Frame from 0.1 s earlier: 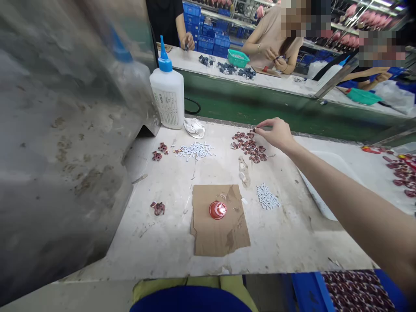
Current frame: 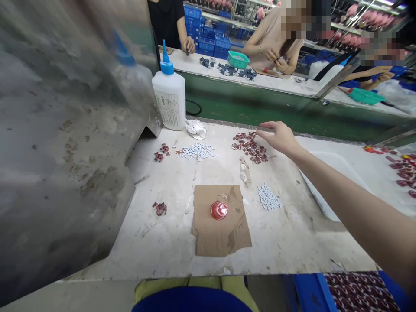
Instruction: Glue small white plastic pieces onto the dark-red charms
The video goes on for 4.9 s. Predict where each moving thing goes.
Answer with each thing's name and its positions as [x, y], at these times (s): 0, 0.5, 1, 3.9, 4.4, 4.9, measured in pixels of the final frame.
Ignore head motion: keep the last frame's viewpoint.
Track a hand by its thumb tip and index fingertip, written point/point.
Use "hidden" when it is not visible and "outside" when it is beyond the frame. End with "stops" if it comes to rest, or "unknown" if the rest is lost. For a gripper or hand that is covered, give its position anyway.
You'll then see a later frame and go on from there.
translucent white plastic tray: [333, 178] [333, 178] [368, 191] [318, 176] stops
right hand: [258, 130]/[258, 127] [342, 195]/[341, 192] [366, 178]/[370, 184] [263, 213]/[258, 216] [236, 209]/[227, 212] [236, 212]/[232, 215]

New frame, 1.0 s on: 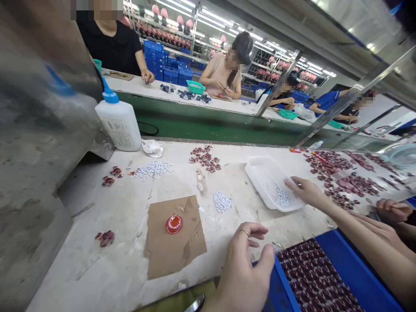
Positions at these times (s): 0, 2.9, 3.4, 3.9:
translucent white plastic tray: [273, 184] [250, 178] stops
right hand: [287, 174]/[291, 177] [216, 219]/[212, 223] [187, 220]/[178, 225] [184, 223]/[178, 226]

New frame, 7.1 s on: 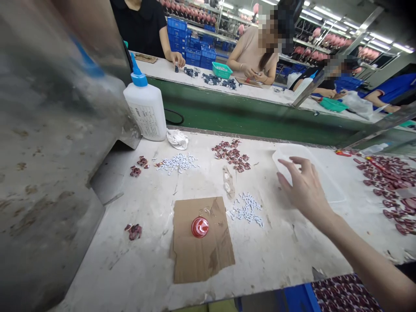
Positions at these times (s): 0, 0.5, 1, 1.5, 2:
translucent white plastic tray: [309, 172] [300, 175] stops
dark-red charm: hidden hidden [168, 263] [168, 260] [179, 257]
small white plastic piece: hidden [231, 212] [227, 215] [205, 226] [203, 238]
right hand: [277, 175]/[274, 167] [238, 219]/[234, 221] [232, 217]/[231, 221] [214, 227]/[205, 231] [213, 240]/[204, 245]

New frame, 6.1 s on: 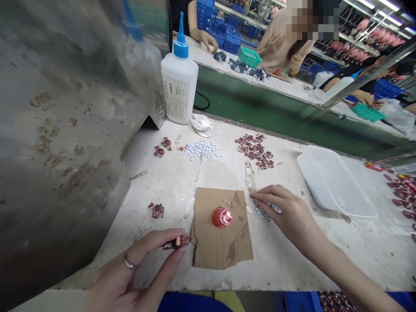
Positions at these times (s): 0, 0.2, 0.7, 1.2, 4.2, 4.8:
dark-red charm: hidden [184, 237] [194, 239] [212, 249] hidden hidden
small white plastic piece: hidden [250, 194] [230, 217] [232, 238] hidden hidden
small white plastic piece: hidden hidden hidden hidden [251, 193] [240, 213]
right hand: [259, 199]/[252, 199] [256, 198]/[252, 200] [239, 219]/[231, 221] [240, 239]/[239, 247] [256, 196]/[253, 197] [249, 213]/[246, 216]

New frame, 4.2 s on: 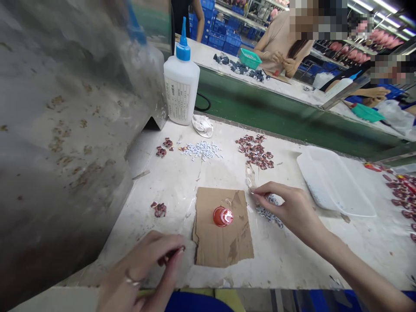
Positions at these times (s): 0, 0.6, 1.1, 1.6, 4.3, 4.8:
dark-red charm: hidden [183, 238] [191, 234] [216, 245] hidden hidden
small white plastic piece: [252, 192] [241, 212] [231, 215] [234, 238] hidden hidden
small white plastic piece: hidden hidden hidden hidden [252, 205] [231, 215]
right hand: [256, 196]/[253, 197] [250, 212]/[246, 215] [242, 220]/[232, 220] [243, 239]/[238, 243] [258, 208]/[261, 212] [243, 219]/[233, 220]

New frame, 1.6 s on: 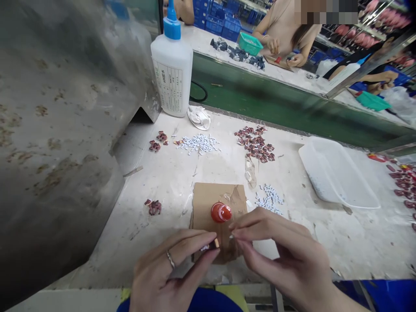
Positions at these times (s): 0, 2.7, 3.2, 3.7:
small white plastic piece: hidden [252, 201] [229, 212] [231, 214]
right hand: [241, 237]/[236, 243] [258, 203]/[261, 207] [242, 215]/[231, 217] [244, 217]/[235, 219]

